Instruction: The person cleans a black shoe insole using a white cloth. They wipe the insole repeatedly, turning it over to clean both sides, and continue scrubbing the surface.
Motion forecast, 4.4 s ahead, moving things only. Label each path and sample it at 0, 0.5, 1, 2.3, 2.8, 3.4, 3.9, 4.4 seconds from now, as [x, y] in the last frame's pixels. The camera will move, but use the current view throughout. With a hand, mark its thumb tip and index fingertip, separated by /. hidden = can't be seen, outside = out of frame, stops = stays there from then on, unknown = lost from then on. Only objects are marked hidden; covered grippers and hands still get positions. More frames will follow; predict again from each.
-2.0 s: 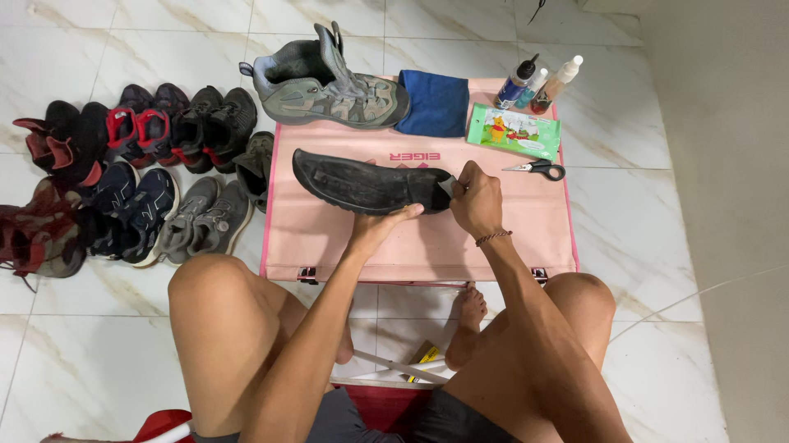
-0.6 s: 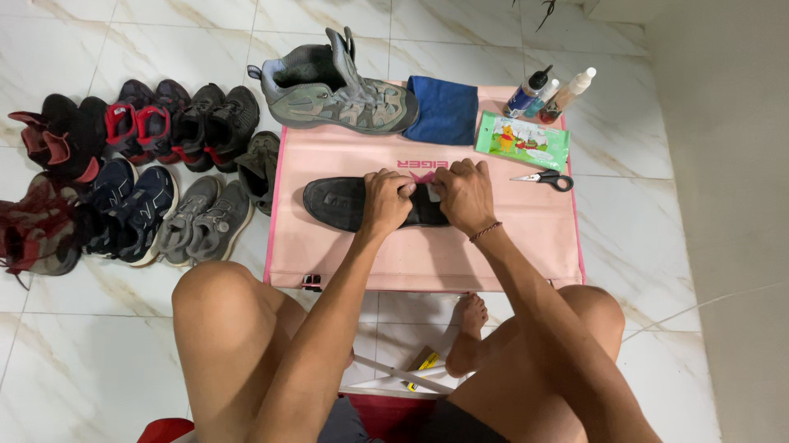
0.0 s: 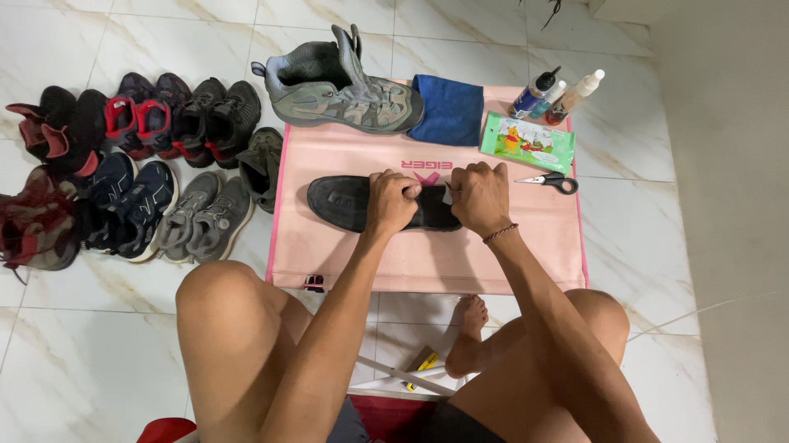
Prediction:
small white cloth: [449, 194] [434, 205] [435, 195] [438, 196] [454, 196] [471, 214] [465, 209] [461, 206]
right hand: [453, 194]/[457, 194] [445, 201]/[440, 203] [442, 192]/[443, 195] [448, 195]/[447, 198] [464, 200]/[465, 201] [484, 213]/[483, 214] [476, 211]/[477, 211] [472, 207]/[472, 205]

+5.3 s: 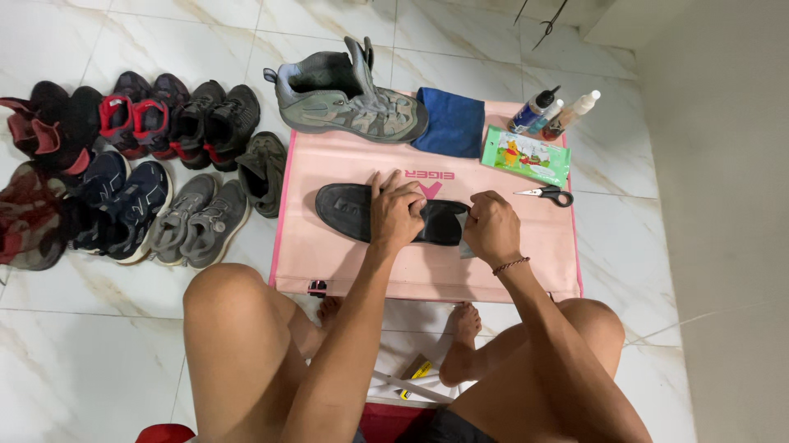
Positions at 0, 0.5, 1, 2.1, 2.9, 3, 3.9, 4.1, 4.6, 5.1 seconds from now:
small white cloth: [466, 236] [465, 235] [473, 233] [465, 219] [470, 212] [473, 215] [449, 208] [443, 190] [446, 198] [452, 187]
left hand: [426, 201]/[424, 199] [426, 201]/[424, 201] [425, 199]/[424, 198] [420, 201]/[421, 199] [424, 200]/[424, 201] [423, 201]/[424, 201] [435, 186]/[408, 148] [440, 193]/[438, 186] [438, 192]/[444, 190] [439, 186]/[440, 185]
right hand: [473, 217]/[473, 219] [471, 215]/[472, 216] [476, 209]/[479, 215] [459, 199]/[469, 201] [475, 197]/[476, 196] [481, 202]/[482, 203] [454, 189]/[458, 188] [476, 184]/[473, 184] [474, 192]/[470, 190] [466, 194]/[463, 199]

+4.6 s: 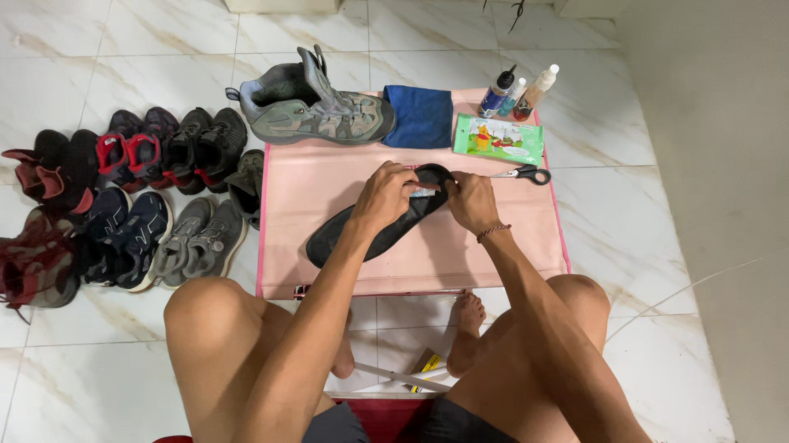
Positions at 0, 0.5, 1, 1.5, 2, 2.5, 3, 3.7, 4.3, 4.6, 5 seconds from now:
black shoe insole: [380, 221] [375, 229] [375, 233] [375, 233] [378, 233] [377, 233] [376, 230] [377, 235] [377, 238] [367, 233] [364, 233]
small white cloth: [420, 191] [427, 179] [427, 183] [416, 178] [410, 182] [412, 178] [407, 178] [417, 178] [404, 183] [411, 183] [401, 180]
left hand: [412, 185]/[418, 183] [415, 180]/[414, 178] [419, 183]/[416, 184] [417, 181]/[406, 185] [409, 185]/[397, 187] [411, 185]/[400, 188] [405, 183]/[394, 188] [416, 180]/[406, 186] [404, 187]/[391, 194] [413, 182]/[400, 189] [401, 184]/[388, 189]
right hand: [450, 182]/[448, 180] [443, 184]/[442, 190] [442, 188]/[442, 192] [443, 188]/[443, 194] [442, 189]/[443, 196] [441, 187]/[442, 195] [439, 185]/[441, 193] [438, 186]/[439, 194] [429, 188]/[434, 195] stops

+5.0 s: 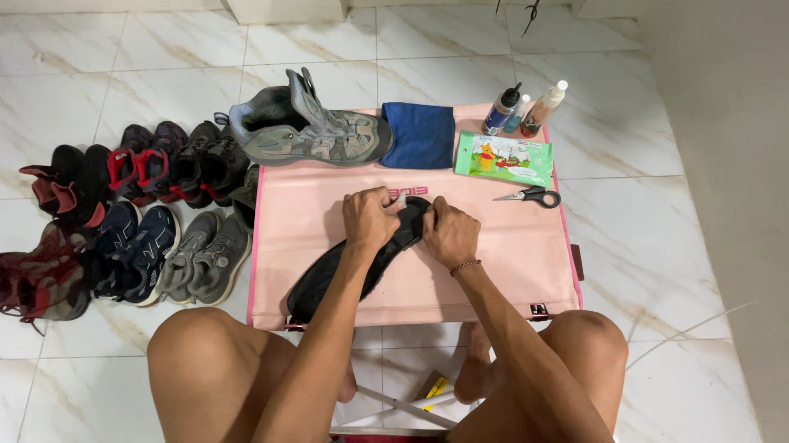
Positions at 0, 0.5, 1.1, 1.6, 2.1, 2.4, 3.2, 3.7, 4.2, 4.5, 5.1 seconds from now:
black shoe insole: [360, 258] [358, 257] [354, 262] [356, 257] [355, 254] [355, 254] [350, 254] [351, 254] [349, 250] [349, 253] [426, 229]
small white cloth: [399, 202] [414, 204] [411, 208] [413, 205] [405, 198] [380, 207] [412, 199] [409, 198] [405, 198] [369, 200] [419, 149]
left hand: [399, 206]/[385, 212] [415, 208]/[401, 209] [413, 212]/[397, 213] [413, 208]/[404, 210] [410, 201]/[402, 198] [384, 213]/[379, 205] [416, 205]/[409, 200] [409, 203]/[399, 202] [404, 200]/[396, 203] [370, 206]/[362, 209] [439, 156]/[417, 163]
right hand: [431, 211]/[436, 216] [430, 211]/[434, 217] [426, 212]/[430, 211] [426, 212]/[429, 215] [427, 213]/[424, 199] [427, 213]/[425, 198] [429, 212]/[424, 198] [428, 215]/[423, 198] [427, 214]/[422, 198] [425, 209]/[421, 195] [522, 127]/[538, 122]

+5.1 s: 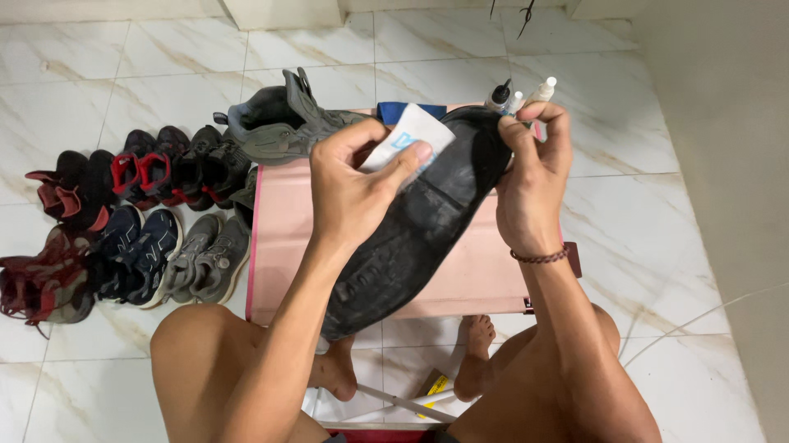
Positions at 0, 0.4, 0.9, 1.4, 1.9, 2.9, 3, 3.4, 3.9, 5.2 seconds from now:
black shoe insole: [419, 221] [467, 177] [454, 226] [447, 281] [437, 229] [397, 312] [397, 312] [416, 277] [389, 205] [396, 256]
small white cloth: [409, 143] [356, 131] [368, 199] hidden hidden hidden hidden hidden hidden hidden
left hand: [428, 148]/[407, 156] [357, 123]/[348, 158] [363, 110]/[366, 86] [428, 118]/[428, 149] [417, 156]/[448, 119] [403, 126]/[388, 164] [403, 123]/[386, 160] [411, 120]/[404, 149] [370, 109]/[389, 101] [378, 148]/[397, 110]
right hand: [509, 121]/[524, 115] [547, 68]/[583, 38] [522, 74]/[521, 98] [519, 103]/[508, 127] [511, 149]/[503, 100] [470, 125]/[471, 128] [474, 134]/[473, 123] [462, 122]/[459, 117] [436, 121]/[431, 108] [450, 122]/[452, 119]

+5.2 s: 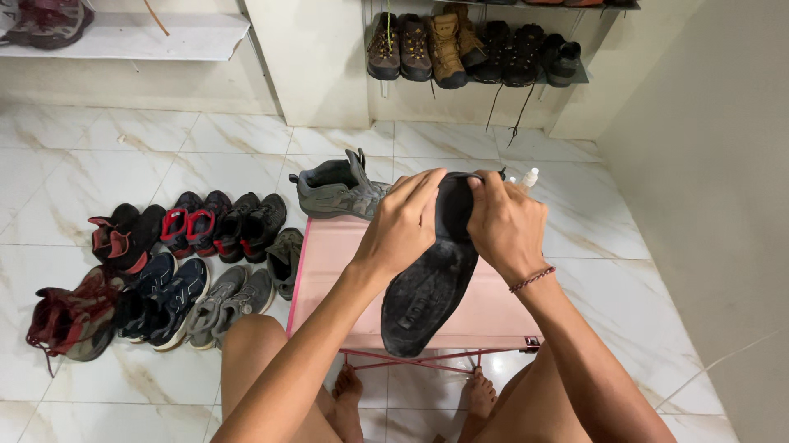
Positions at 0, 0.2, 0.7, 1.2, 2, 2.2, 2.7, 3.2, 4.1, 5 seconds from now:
black shoe insole: [438, 262] [431, 249] [440, 241] [443, 234] [462, 230] [453, 239] [455, 237] [454, 236] [414, 205] [440, 234]
left hand: [434, 188]/[448, 166] [429, 185]/[434, 173] [428, 196]/[436, 186] [426, 199]/[433, 190] [446, 232]/[451, 173] [444, 197]/[442, 182] [456, 231]/[457, 173] [452, 252]/[445, 178] [388, 167]/[377, 155] [433, 191]/[427, 193]
right hand: [476, 179]/[477, 178] [473, 181]/[476, 179] [488, 167]/[492, 172] [498, 162]/[494, 162] [540, 151]/[525, 160] [523, 156]/[510, 162] [525, 152]/[510, 159] [511, 133]/[507, 159] [437, 260]/[434, 204] [460, 186]/[451, 216]

